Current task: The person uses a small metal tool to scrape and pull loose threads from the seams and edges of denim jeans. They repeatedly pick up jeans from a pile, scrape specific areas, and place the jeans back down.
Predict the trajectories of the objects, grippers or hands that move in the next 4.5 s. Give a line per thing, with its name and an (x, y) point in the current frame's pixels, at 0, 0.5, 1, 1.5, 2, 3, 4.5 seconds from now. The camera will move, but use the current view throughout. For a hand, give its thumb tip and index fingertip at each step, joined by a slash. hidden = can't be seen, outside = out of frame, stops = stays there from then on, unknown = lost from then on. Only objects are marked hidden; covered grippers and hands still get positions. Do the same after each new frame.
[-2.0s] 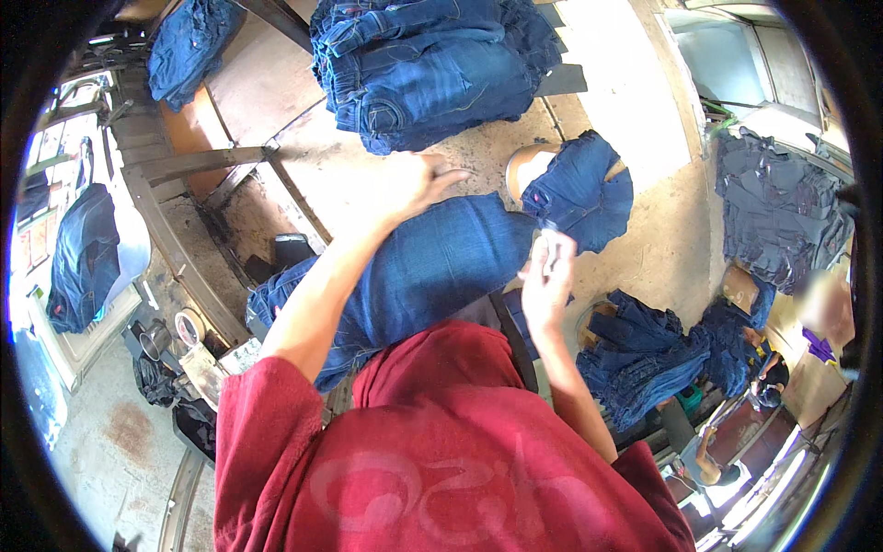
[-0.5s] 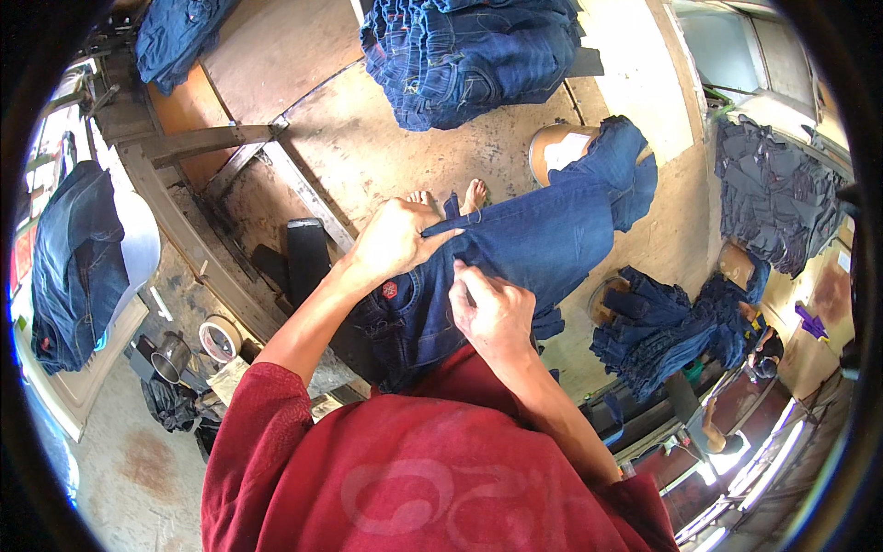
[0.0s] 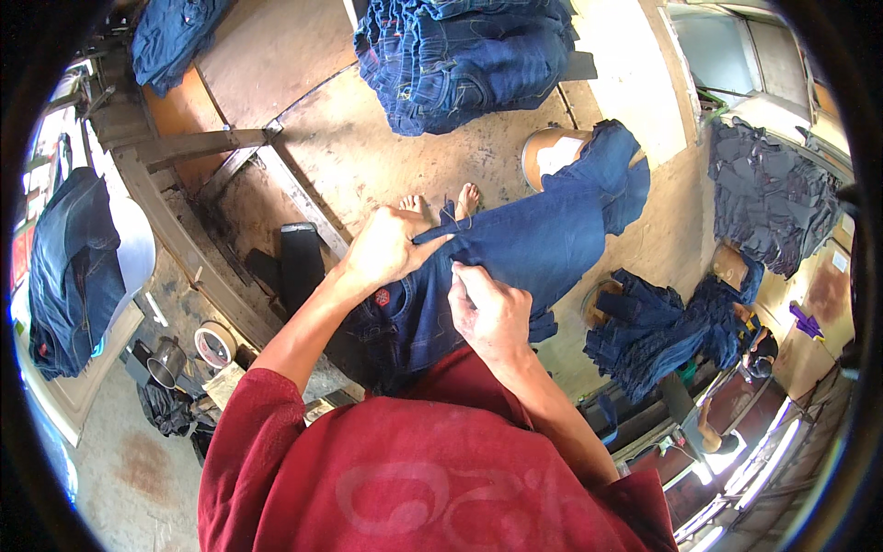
small metal scraping tool: (455, 265) (456, 268) (456, 275) (460, 281) (462, 276) (462, 275) (469, 353)
left hand: (445, 241)/(426, 238) (445, 239)/(426, 237) (445, 231)/(424, 232) (443, 228)/(428, 227) (442, 227)/(424, 227) (440, 227)/(422, 229) (418, 355)/(426, 350)
right hand: (455, 281)/(457, 278) (460, 281)/(461, 279) (461, 293)/(460, 287) (463, 290)/(464, 289) (468, 287)/(466, 283) (466, 287)/(466, 286) (480, 357)/(488, 359)

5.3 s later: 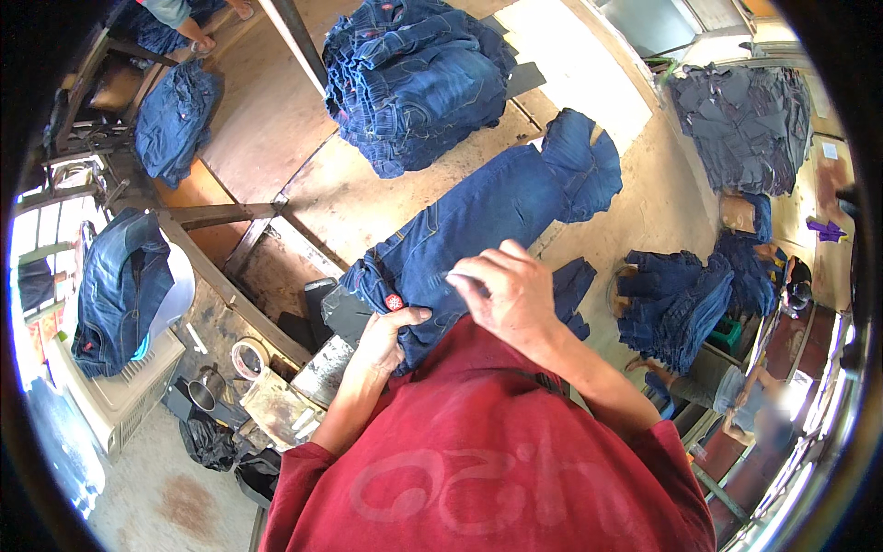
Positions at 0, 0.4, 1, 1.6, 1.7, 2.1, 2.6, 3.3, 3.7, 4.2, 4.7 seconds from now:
blue denim jeans: (444, 246) (444, 245) (440, 248) (444, 258) (442, 259) (435, 263) (430, 258) (419, 252) (472, 235) (481, 217) (493, 210)
small metal scraping tool: (448, 276) (450, 276) (445, 275) (466, 286) (465, 284) (463, 288) (454, 265) (454, 274) (517, 183) (517, 195) (545, 219)
left hand: (420, 315)/(422, 298) (421, 317)/(426, 307) (419, 319)/(426, 310) (415, 321)/(430, 304) (414, 323)/(429, 302) (412, 324)/(423, 311) (413, 325)/(423, 315) (409, 333)/(411, 304) (445, 275)/(448, 271) (504, 239)/(482, 231) (505, 260)/(504, 241)
right hand: (457, 277)/(465, 277) (456, 276)/(464, 276) (455, 280)/(454, 274) (478, 286)/(475, 280) (478, 287)/(475, 280) (476, 290)/(473, 283) (467, 273)/(462, 262) (458, 268)/(454, 261) (509, 190)/(513, 181) (513, 222)/(519, 188) (548, 224)/(550, 215)

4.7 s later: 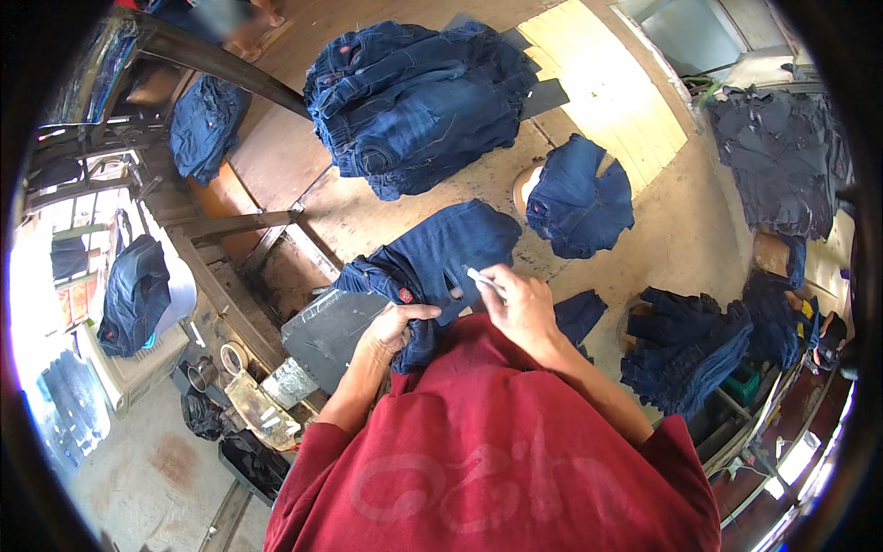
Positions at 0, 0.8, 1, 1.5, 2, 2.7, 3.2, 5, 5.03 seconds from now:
blue denim jeans: (433, 262) (437, 258) (437, 259) (423, 277) (462, 218) (384, 304) (393, 305) (407, 295) (407, 295)
small metal scraping tool: (480, 277) (450, 299) (450, 302) (548, 206) (513, 247) (453, 296) (409, 301) (415, 290) (417, 291)
left hand: (435, 314)/(443, 292) (426, 315)/(437, 301) (424, 316)/(431, 303) (390, 389)/(388, 367) (418, 227)/(430, 217) (317, 311)/(291, 328) (428, 235)/(401, 246) (408, 202)/(398, 220) (408, 202)/(398, 220)
right hand: (482, 283)/(486, 273) (454, 303)/(459, 293) (463, 304)/(463, 295) (529, 199)/(537, 218) (496, 258)/(518, 249) (448, 304)/(454, 295) (415, 308)/(410, 298) (423, 305)/(418, 299) (424, 305)/(418, 298)

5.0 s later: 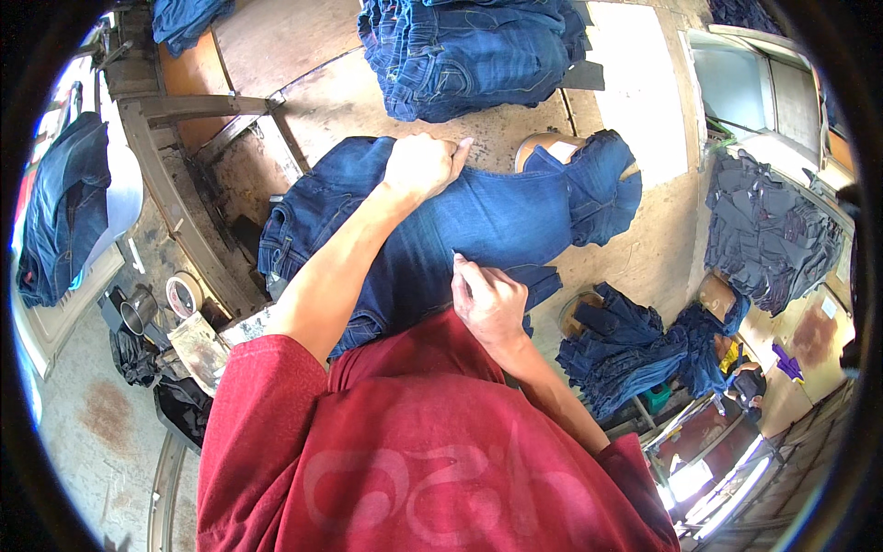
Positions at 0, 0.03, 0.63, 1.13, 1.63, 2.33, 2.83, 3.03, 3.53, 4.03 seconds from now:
small metal scraping tool: (458, 255) (458, 256) (464, 262) (465, 263) (526, 245) (491, 235) (464, 249) (477, 260) (536, 272) (470, 313)
left hand: (471, 144)/(444, 159) (471, 145)/(444, 159) (471, 144)/(446, 159) (469, 145)/(443, 160) (377, 198)/(335, 182) (426, 300)/(402, 268) (421, 302)/(409, 273) (418, 306)/(408, 273) (427, 307)/(431, 277) (421, 320)/(427, 298)
right hand: (462, 274)/(460, 267) (462, 274)/(459, 265) (466, 276)/(464, 268) (467, 275)/(466, 267) (510, 250)/(522, 237) (474, 247)/(488, 225) (448, 274)/(470, 258) (454, 283)/(468, 265) (523, 276)/(530, 269) (472, 326)/(480, 325)

